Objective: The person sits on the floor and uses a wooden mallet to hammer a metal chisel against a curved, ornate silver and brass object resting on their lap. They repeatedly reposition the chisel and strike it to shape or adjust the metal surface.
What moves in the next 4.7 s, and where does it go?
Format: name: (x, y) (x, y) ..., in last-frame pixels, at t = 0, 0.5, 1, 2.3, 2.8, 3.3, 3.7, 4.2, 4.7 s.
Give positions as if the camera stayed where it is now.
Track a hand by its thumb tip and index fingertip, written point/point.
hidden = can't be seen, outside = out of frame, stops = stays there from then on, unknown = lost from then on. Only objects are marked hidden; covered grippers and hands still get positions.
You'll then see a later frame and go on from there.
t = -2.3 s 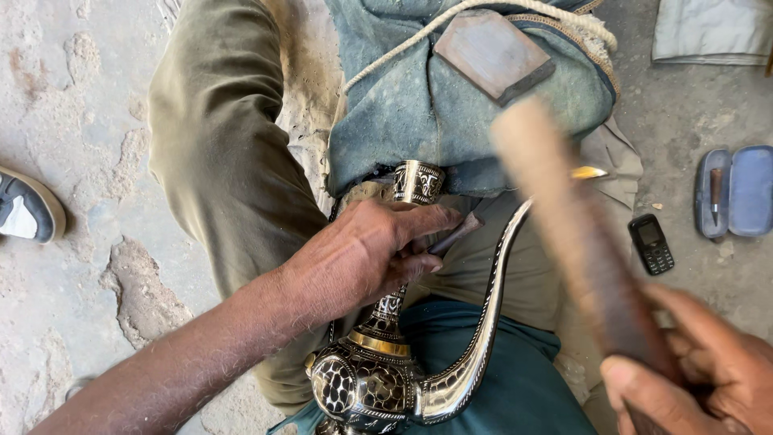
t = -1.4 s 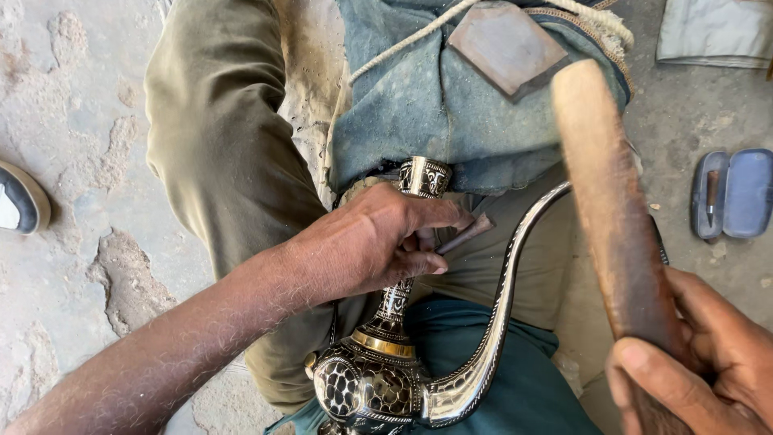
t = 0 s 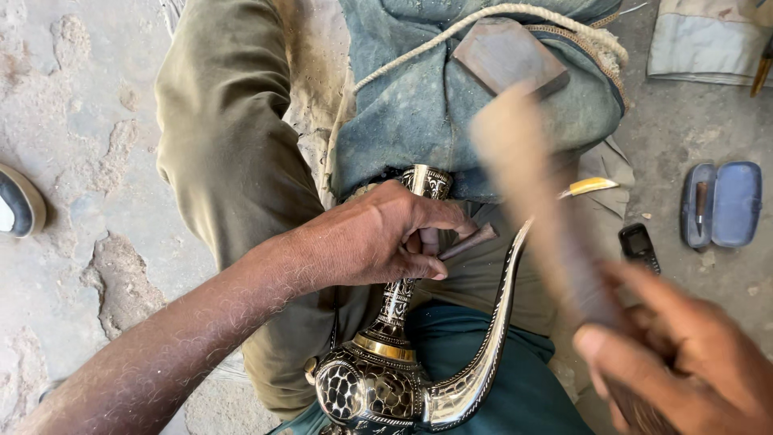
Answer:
wooden mallet stick: (568, 260) (556, 276) (563, 260) (586, 271) (582, 278) (567, 284) (584, 265) (611, 247) (648, 220)
left hand: (446, 279)/(475, 226) (445, 278)/(472, 230) (443, 276)/(474, 225) (451, 263)/(476, 212) (452, 266)/(480, 209) (450, 275)/(483, 218) (450, 272)/(477, 218) stops
right hand: (592, 328)/(596, 277) (596, 342)/(592, 271) (587, 323)/(588, 264) (606, 368)/(623, 293) (614, 355)/(629, 279) (600, 356)/(602, 288) (612, 335)/(638, 247) (613, 324)/(641, 231) (627, 309)/(654, 212)

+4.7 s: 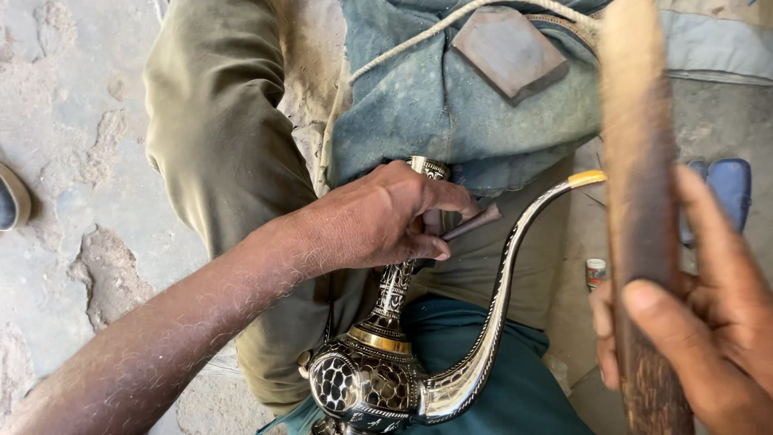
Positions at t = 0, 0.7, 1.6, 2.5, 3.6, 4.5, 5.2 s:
wooden mallet stick: (643, 211) (587, 247) (583, 275) (579, 271) (623, 235) (678, 211) (716, 214)
left hand: (446, 259)/(475, 206) (446, 257)/(473, 203) (451, 243)/(473, 191) stops
right hand: (621, 299)/(648, 204) (595, 310)/(622, 223) (614, 357)/(645, 264) (610, 333)/(619, 245) (619, 300)/(649, 204) (648, 289)/(679, 191) (699, 303)/(758, 199)

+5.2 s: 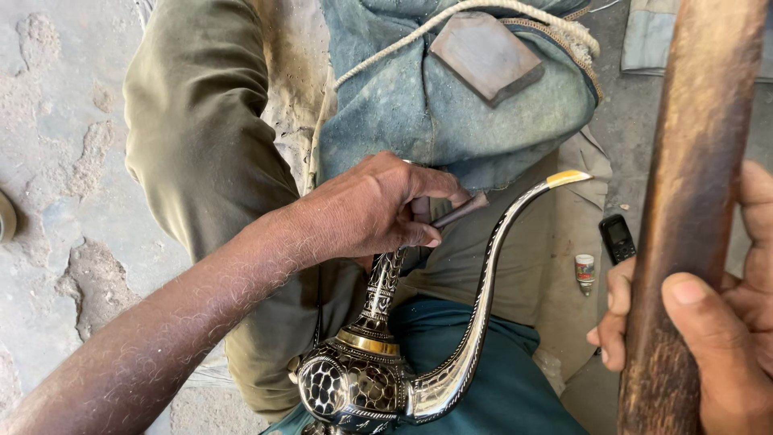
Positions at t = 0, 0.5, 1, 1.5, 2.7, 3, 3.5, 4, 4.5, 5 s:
wooden mallet stick: (686, 205) (602, 266) (678, 243) (654, 256) (604, 295) (607, 295) (636, 272) (640, 279) (597, 302) (566, 257)
small metal chisel: (458, 213) (459, 215) (454, 207) (452, 206) (447, 216) (446, 214) (442, 221) (448, 225) (448, 229) (408, 291)
ornate silver and brass ewer: (368, 336) (368, 336) (368, 336) (368, 336) (368, 336) (368, 336) (368, 336) (368, 336) (368, 336) (390, 309)
left hand: (436, 245)/(468, 197) (439, 246)/(469, 197) (438, 237)/(463, 177) (436, 239)/(456, 185) (431, 252)/(451, 195) (429, 247)/(450, 198) (428, 257)/(447, 202) (430, 261)/(453, 210) (426, 265)/(453, 217) (408, 318)/(397, 325)
right hand: (673, 292)/(726, 190) (646, 351)/(681, 267) (675, 321)/(707, 241) (655, 296)/(657, 243) (671, 353)/(671, 278) (643, 325)/(641, 277) (673, 340)/(695, 263) (684, 371)/(678, 297) (665, 347)/(663, 287) (565, 269)/(584, 238)

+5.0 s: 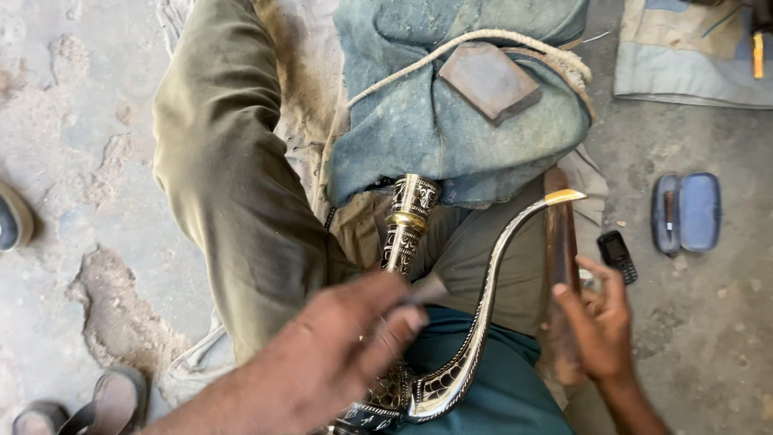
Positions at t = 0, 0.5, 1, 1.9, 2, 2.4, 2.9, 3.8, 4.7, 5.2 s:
wooden mallet stick: (562, 272) (536, 271) (535, 239) hidden hidden hidden hidden hidden hidden (556, 273)
small metal chisel: (411, 298) (375, 307) (250, 362) (201, 330) (168, 278) (277, 263) (325, 254) (276, 278) (386, 228) (385, 257)
ornate silver and brass ewer: (393, 317) (364, 307) (331, 373) (348, 365) (333, 344) (328, 331) (363, 302) (358, 313) stops
left hand: (411, 324)/(400, 331) (380, 329)/(399, 317) (256, 389)/(276, 401) (197, 371)/(227, 381) (155, 311)/(203, 324) (282, 268)/(301, 275) (330, 261)/(336, 272) (288, 284)/(294, 285) (388, 259)/(395, 222) (390, 285)/(399, 243)
right hand: (561, 284)/(580, 254) (513, 293)/(546, 259) (446, 240)/(450, 228) (420, 311)/(391, 282) (409, 305)/(390, 280) (394, 338)/(396, 332) (398, 305)/(405, 294) (403, 311)/(393, 281) (543, 254)/(542, 244) (527, 303)/(538, 294)

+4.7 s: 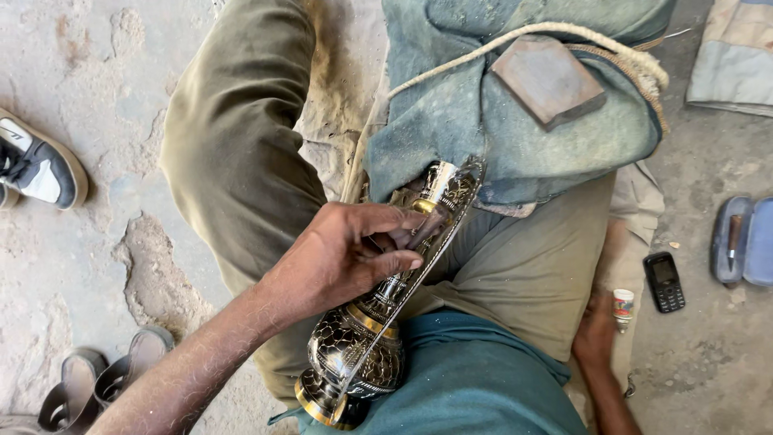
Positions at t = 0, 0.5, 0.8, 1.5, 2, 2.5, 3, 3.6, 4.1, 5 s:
wooden mallet stick: hidden (594, 294) (636, 291) (538, 280) (600, 248) (585, 247) (605, 246) (579, 285) (553, 291) (579, 268)
small metal chisel: (417, 232) (413, 263) (402, 266) hidden hidden hidden (427, 273) (433, 277) (442, 278) (444, 271)
left hand: (415, 265)/(427, 227) (415, 293)/(429, 250) (412, 294)/(408, 266) (404, 297)/(425, 262) (410, 296)/(427, 258) (409, 296)/(428, 258) (407, 298)/(429, 263) (411, 287)/(438, 261) (431, 296)/(448, 264) (429, 289)/(451, 254)
right hand: (581, 272)/(581, 260) (556, 321)/(570, 313) (571, 326)/(585, 315) (562, 304)/(562, 262) (568, 302)/(580, 268) (575, 291)/(582, 260) (571, 303)/(578, 258) (561, 332)/(571, 301) (564, 335)/(585, 293) (569, 322)/(580, 291)

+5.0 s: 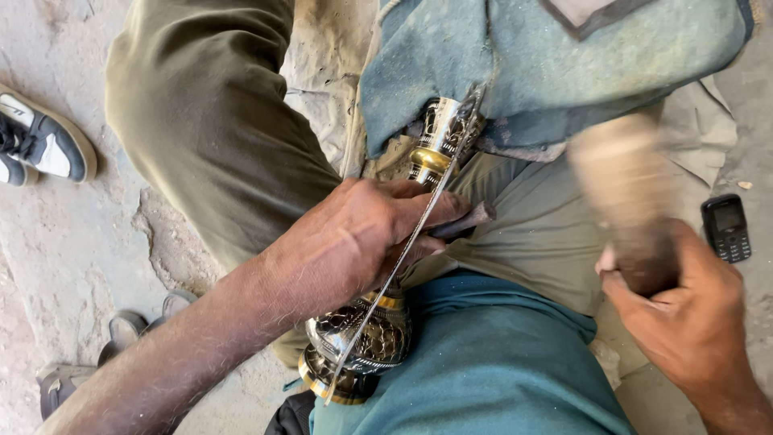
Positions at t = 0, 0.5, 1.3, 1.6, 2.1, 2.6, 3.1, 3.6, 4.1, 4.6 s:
wooden mallet stick: (630, 211) (681, 198) (689, 195) (607, 242) (721, 242) (704, 203) (610, 208) (717, 181) (699, 171) (632, 193)
small metal chisel: (459, 224) (461, 222) (460, 222) (458, 226) (452, 195) (445, 201) (458, 208) stops
left hand: (441, 244)/(468, 203) (452, 246)/(475, 202) (439, 250)/(482, 199) (436, 243)/(478, 202) (437, 221)/(465, 181) (430, 224)/(451, 189) (424, 231)/(458, 190) (428, 231)/(473, 185) (435, 229)/(481, 180) (425, 226)/(462, 193)
right hand: (613, 276)/(629, 239) (615, 276)/(626, 241) (600, 259)/(613, 217) (636, 279)/(645, 238) (637, 250)/(672, 234) (630, 274)/(650, 233) (649, 259)/(657, 216) (631, 259)/(643, 222) (635, 256)/(639, 203) (621, 255)/(639, 219)

